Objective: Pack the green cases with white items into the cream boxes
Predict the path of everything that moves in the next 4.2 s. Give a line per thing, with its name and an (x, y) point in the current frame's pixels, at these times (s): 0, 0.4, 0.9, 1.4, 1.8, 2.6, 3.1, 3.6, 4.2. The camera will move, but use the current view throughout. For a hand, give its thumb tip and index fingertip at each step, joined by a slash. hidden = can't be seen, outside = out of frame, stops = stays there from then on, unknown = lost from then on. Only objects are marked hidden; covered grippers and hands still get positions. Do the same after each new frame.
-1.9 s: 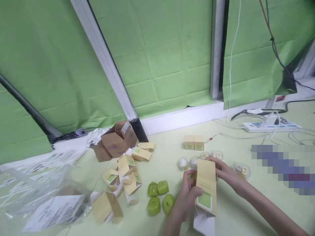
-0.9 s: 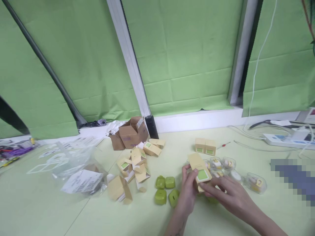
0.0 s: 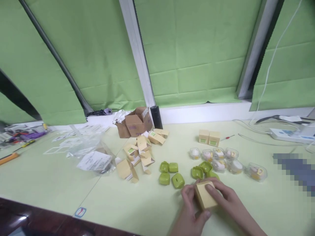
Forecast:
cream box with green label: (206, 195) (207, 195) (209, 199) (188, 136) stops
green plastic case: (178, 180) (178, 180) (178, 180) (178, 180) (178, 179) (210, 177) (212, 167) (206, 160) (218, 171)
clear plastic container: (195, 154) (195, 154) (195, 154) (195, 154) (192, 152) (250, 171) (245, 178) (245, 178) hidden
white rounded item: (195, 153) (195, 153) (195, 153) (195, 153) (191, 151) (245, 183) (240, 167) (228, 162) (227, 180)
left hand: (209, 213)/(198, 186) (208, 213)/(198, 184) (210, 215)/(197, 185) (193, 195)/(194, 190) (185, 185)/(185, 176) (207, 170)/(209, 169) (208, 159)/(213, 160) (200, 156)/(206, 155) (214, 170)/(217, 172)
right hand: (208, 187)/(201, 184) (207, 183)/(202, 181) (207, 201)/(199, 184) (185, 135)/(186, 131) (189, 154)/(187, 147) (245, 166)/(240, 172) (242, 161)/(245, 172) (229, 154)/(227, 157) (222, 173)/(221, 175)

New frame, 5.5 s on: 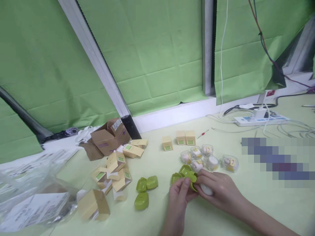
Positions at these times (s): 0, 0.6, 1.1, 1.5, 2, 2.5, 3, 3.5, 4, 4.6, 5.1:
green plastic case: (192, 182) (197, 180) (200, 189) (198, 181) (202, 191) (197, 180) (198, 182) (204, 189) (199, 187) (194, 180) (184, 185)
white rounded item: (206, 189) (212, 183) (213, 188) (212, 183) (214, 188) (214, 183) (213, 186) (217, 185) (212, 188) (207, 181) (192, 182)
left hand: (188, 178)/(193, 180) (195, 185)/(196, 181) (199, 196)/(199, 193) (200, 188)/(200, 187) (200, 202)/(203, 199) (200, 191)/(194, 175) (203, 195)/(197, 187) (199, 192)/(199, 191) (196, 196)/(193, 189) (184, 178)/(188, 168) (185, 182)/(188, 170)
right hand: (199, 184)/(196, 187) (202, 179)/(203, 183) (206, 188)/(208, 193) (203, 182)/(204, 187) (208, 190)/(208, 195) (202, 181)/(207, 183) (204, 183)/(203, 180) (206, 185)/(198, 183) (202, 201)/(194, 178) (198, 190)/(189, 168) (191, 190)/(182, 172)

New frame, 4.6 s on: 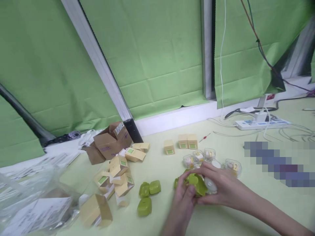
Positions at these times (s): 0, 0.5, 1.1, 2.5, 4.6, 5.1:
cream box with green label: (135, 155) (135, 155) (135, 155) (135, 155) (164, 161) (163, 161)
green plastic case: (197, 184) (190, 187) (199, 200) (230, 172) (222, 192) (222, 192)
clear plastic container: hidden (209, 191) hidden (215, 194) (223, 200) (223, 200)
white rounded item: (211, 186) (196, 186) (197, 195) (226, 173) hidden hidden
left hand: (188, 182)/(191, 173) (188, 187)/(191, 175) (193, 193)/(193, 187) (225, 206)/(211, 178) (163, 166)/(163, 155) (160, 155)/(158, 154)
right hand: (202, 195)/(192, 173) (195, 195)/(185, 176) (198, 198)/(184, 192) (226, 183)/(218, 167) unknown

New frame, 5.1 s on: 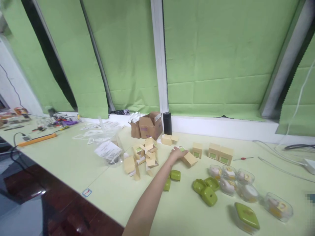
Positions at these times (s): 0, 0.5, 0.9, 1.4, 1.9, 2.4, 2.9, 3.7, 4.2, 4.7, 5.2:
cream box with green label: (187, 157) (192, 160) (196, 158) (213, 165) (207, 167) (210, 166) (208, 168) (215, 172) (211, 168) (211, 173) (262, 157)
green plastic case: (247, 216) (243, 211) (246, 187) (232, 166) (221, 174) (226, 176) (231, 178) hidden hidden hidden hidden
clear plastic container: (245, 224) (241, 219) (235, 186) hidden hidden hidden hidden hidden hidden hidden hidden
left hand: (186, 150)/(184, 148) (185, 162)/(192, 148) (187, 164)/(190, 152) (202, 175)/(203, 159) (205, 175)/(192, 152) (192, 159)/(193, 153) (189, 158)/(193, 152) (202, 168)/(217, 176) (199, 170)/(191, 160) (207, 181)/(195, 165) (181, 182)/(185, 169)

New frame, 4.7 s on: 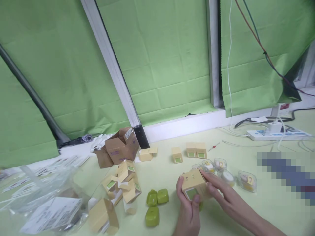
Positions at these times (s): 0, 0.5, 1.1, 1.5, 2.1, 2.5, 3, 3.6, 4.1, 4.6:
cream box with green label: (195, 185) (227, 145) (226, 153) stops
green plastic case: (163, 196) (164, 198) (172, 183) (188, 182) (196, 182) (197, 184) (199, 189) (201, 194) (178, 177) (178, 177)
clear plastic container: hidden (211, 183) (211, 183) hidden hidden hidden hidden hidden (209, 178) (215, 162)
white rounded item: hidden (211, 182) (211, 182) hidden hidden hidden hidden hidden hidden (214, 161)
left hand: (194, 196)/(180, 178) (171, 208)/(172, 187) (175, 177)/(178, 173) (183, 180)/(190, 176) (192, 184)/(195, 177) (193, 188)/(196, 179) (196, 190)/(197, 192) (193, 191)/(192, 190) (174, 176)/(178, 176) (173, 175)/(178, 173)
right hand: (205, 189)/(197, 172) (223, 144)/(224, 136) (208, 178)/(212, 181) (197, 178)/(194, 179) (200, 184)/(195, 184) (202, 184)/(200, 186) (203, 186)/(203, 194) (198, 205)/(196, 188) (214, 187)/(201, 173) (218, 156)/(204, 162)

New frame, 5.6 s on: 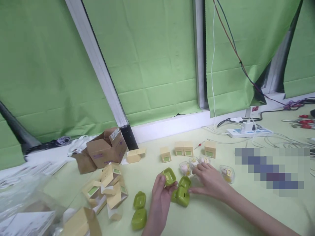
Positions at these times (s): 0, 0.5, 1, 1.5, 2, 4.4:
green plastic case: (168, 177) (183, 184) (183, 192) (188, 201) (186, 202) (208, 199)
clear plastic container: (199, 180) (199, 188) (199, 188) hidden hidden (207, 207)
white rounded item: (193, 167) (190, 171) (187, 186) (188, 195) (186, 196) hidden
left hand: (165, 176)/(169, 175) (183, 186)/(179, 175) (180, 186)/(182, 182) (182, 188)/(188, 181) (184, 193)/(186, 189) (150, 156)/(146, 151)
right hand: (190, 189)/(194, 180) (192, 172)/(187, 167) (186, 191)/(178, 181) (189, 197)/(177, 190) (188, 203)/(171, 192) (211, 208)/(198, 192)

